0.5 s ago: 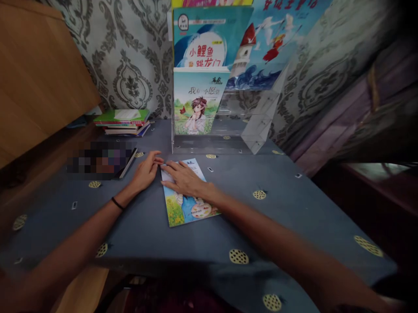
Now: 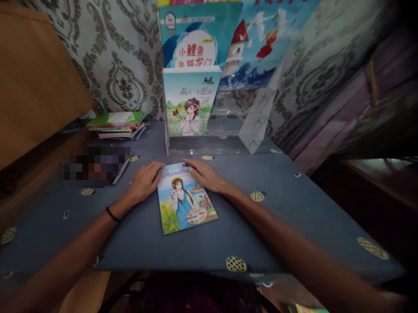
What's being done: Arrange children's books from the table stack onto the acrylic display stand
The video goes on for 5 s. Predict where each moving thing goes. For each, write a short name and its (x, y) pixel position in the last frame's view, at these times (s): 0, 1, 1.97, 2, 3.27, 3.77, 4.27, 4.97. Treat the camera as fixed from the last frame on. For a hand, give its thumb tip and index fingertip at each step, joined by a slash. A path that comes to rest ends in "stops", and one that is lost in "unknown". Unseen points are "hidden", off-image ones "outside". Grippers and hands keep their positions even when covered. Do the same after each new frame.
light blue book with straw-hat girl: (185, 197) (185, 197) (185, 197) (185, 197) (184, 180) (173, 177) (183, 115) (191, 111)
left hand: (162, 174)/(167, 168) (163, 171)/(169, 168) (167, 191)/(167, 178) (167, 192)/(166, 179) (163, 159)/(169, 159) (151, 155)/(158, 157) (149, 99)/(153, 119) (167, 97)/(167, 113)
right hand: (187, 169)/(180, 161) (182, 180)/(175, 180) (184, 187)/(182, 174) (184, 187)/(183, 174) (205, 171)/(191, 173) (187, 165)/(180, 169) (204, 121)/(194, 121) (206, 116)/(200, 115)

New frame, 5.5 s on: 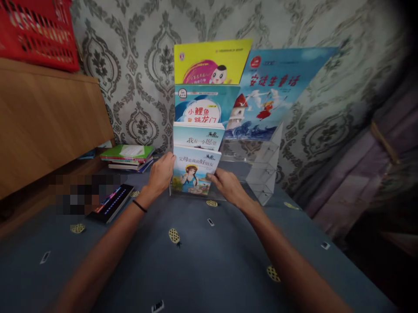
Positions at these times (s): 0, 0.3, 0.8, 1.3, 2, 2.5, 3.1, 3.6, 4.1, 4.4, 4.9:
left hand: (173, 157)/(174, 165) (173, 158)/(174, 164) (175, 160)/(174, 160) (175, 162)/(172, 150) (176, 163)/(171, 148) (176, 164)/(174, 150) (175, 163)/(169, 147) (175, 163)/(168, 147) (168, 165)/(162, 153) (135, 186)/(129, 177) (126, 198)/(117, 193)
right hand: (209, 174)/(208, 178) (209, 173)/(210, 174) (211, 174)/(212, 168) (211, 175)/(214, 158) (212, 175)/(213, 158) (212, 175)/(214, 159) (211, 174)/(215, 159) (211, 171)/(210, 164) (200, 179)/(197, 164) (197, 180)/(197, 164) (195, 182)/(194, 167)

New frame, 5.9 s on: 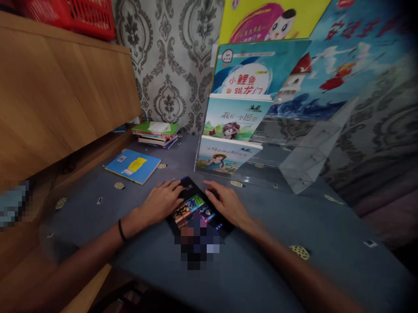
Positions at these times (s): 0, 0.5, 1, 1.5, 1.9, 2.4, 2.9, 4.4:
dark navy military book: (197, 217) (197, 208) stops
left hand: (183, 199)/(184, 191) (175, 203)/(169, 204) (167, 181)/(174, 184) (163, 181)/(173, 176) (167, 186)/(174, 178) (169, 186)/(175, 181) (193, 200)/(197, 191) (206, 237)/(201, 222)
right hand: (206, 191)/(200, 184) (193, 220)/(187, 211) (162, 234)/(153, 228) (168, 200)/(161, 194) (170, 198)/(165, 190) (209, 201)/(200, 194) (227, 189)/(215, 184) (214, 204)/(208, 197)

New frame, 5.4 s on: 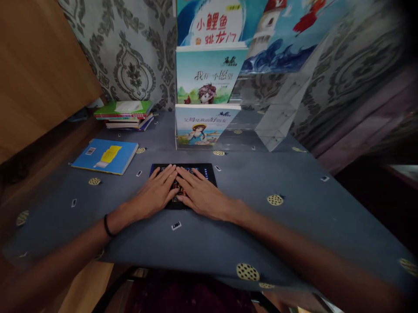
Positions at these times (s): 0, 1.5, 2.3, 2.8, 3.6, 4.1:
left hand: (178, 189)/(180, 172) (157, 231)/(166, 222) (156, 214)/(163, 203) (156, 216)/(162, 203) (161, 183)/(165, 172) (163, 182)/(164, 172)
right hand: (176, 198)/(170, 179) (146, 218)/(132, 205) (148, 199)/(143, 189) (147, 192)/(147, 176) (164, 187)/(162, 170) (204, 178)/(198, 168)

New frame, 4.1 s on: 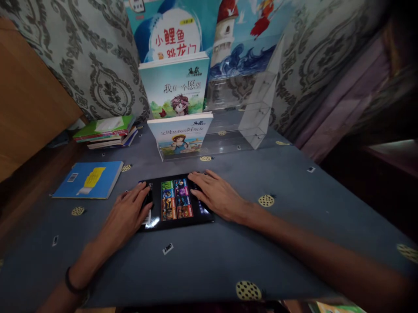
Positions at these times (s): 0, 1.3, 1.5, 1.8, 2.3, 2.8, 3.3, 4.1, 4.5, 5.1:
dark navy military book: (173, 202) (173, 202) (171, 201) (182, 180) (184, 205) stops
left hand: (148, 201)/(150, 189) (185, 225)/(190, 203) (175, 221)/(193, 208) (160, 189)/(175, 181) (157, 175)/(157, 178) (154, 187)/(160, 184) (155, 191)/(165, 185) (156, 189)/(164, 184) (199, 193)/(206, 178) (205, 206)/(211, 191)
right hand: (191, 190)/(185, 179) (199, 184)/(188, 178) (197, 185)/(187, 180) (203, 181)/(191, 171) (203, 183)/(195, 183) (187, 183)/(182, 180) (151, 199)/(148, 177) (200, 174)/(190, 169) (205, 167)/(192, 163) (204, 172)/(191, 168)

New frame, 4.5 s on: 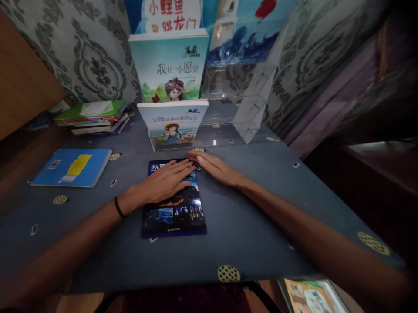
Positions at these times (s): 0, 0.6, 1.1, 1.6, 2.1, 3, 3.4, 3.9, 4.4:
dark navy military book: (174, 197) (174, 197) (174, 197) (174, 197) (174, 197) (167, 195) (163, 179) (164, 175) (161, 179)
left hand: (189, 183)/(198, 169) (195, 196)/(201, 181) (195, 219)/(206, 203) (189, 247)/(208, 236) (128, 259)/(143, 230) (145, 225)/(142, 216) (139, 181)/(141, 172) (126, 211)/(126, 188) (126, 210)/(136, 192)
right hand: (197, 157)/(184, 153) (195, 162)/(183, 158) (190, 172)/(182, 165) (186, 179)/(180, 166) (139, 256)/(139, 214) (181, 217)/(182, 202) (176, 199)/(178, 185) (184, 208)/(183, 194) (189, 211)/(180, 197)

